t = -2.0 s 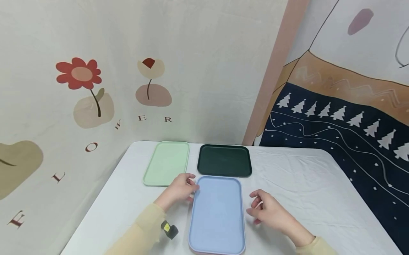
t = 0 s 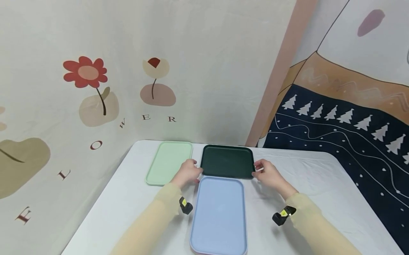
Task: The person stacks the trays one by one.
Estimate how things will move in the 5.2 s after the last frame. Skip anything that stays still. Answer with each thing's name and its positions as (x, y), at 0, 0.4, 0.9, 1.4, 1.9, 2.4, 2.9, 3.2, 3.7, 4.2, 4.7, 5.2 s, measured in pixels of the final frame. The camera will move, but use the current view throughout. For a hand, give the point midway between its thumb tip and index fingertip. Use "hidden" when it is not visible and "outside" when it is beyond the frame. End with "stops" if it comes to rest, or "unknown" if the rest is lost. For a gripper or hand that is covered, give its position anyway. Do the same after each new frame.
dark green tray: (228, 161) (228, 161) (228, 162) (228, 161) (227, 161) (227, 158) (228, 161) (227, 165) (228, 173) (231, 187) (228, 192) (227, 198)
right hand: (249, 170) (248, 166) (249, 163) (250, 165) (250, 161) (250, 161) (250, 168) (250, 175) (258, 183) (252, 180) (248, 189) (245, 204)

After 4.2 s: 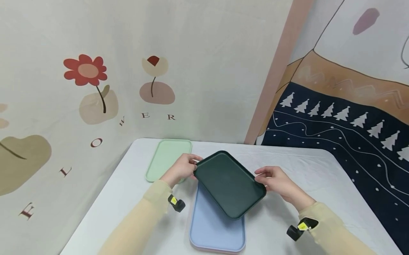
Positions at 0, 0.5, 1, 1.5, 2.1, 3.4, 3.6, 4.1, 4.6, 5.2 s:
dark green tray: (229, 183) (227, 188) (225, 194) (222, 195) (220, 201) (218, 208) stops
left hand: (193, 164) (193, 164) (196, 163) (195, 168) (196, 173) (195, 178) stops
right hand: (250, 177) (246, 185) (243, 199) (240, 202) (239, 213) (239, 221) stops

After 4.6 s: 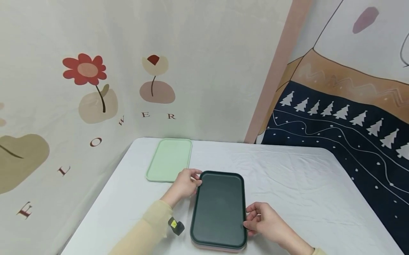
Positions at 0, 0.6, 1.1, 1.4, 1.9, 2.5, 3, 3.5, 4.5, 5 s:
left hand: (196, 178) (196, 179) (194, 180) (192, 179) (183, 174) (164, 165) (153, 157) (147, 151) (145, 159) (145, 161)
right hand: (240, 220) (240, 220) (240, 218) (242, 214) (244, 206) (237, 189) (219, 178) (199, 167) (181, 165) (182, 167)

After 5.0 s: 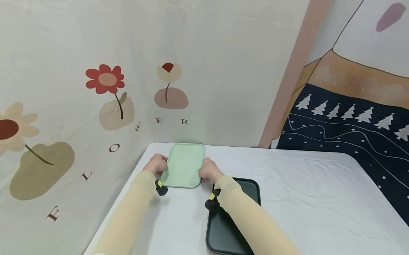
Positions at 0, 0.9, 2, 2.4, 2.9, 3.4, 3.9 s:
light green tray: (183, 165) (184, 163) (194, 168) (207, 171) (224, 181) (236, 194) (238, 208)
left hand: (160, 165) (159, 161) (169, 154) (180, 155) (195, 161) (205, 171) (209, 182)
right hand: (196, 172) (195, 170) (209, 168) (223, 173) (242, 185) (253, 199) (258, 216)

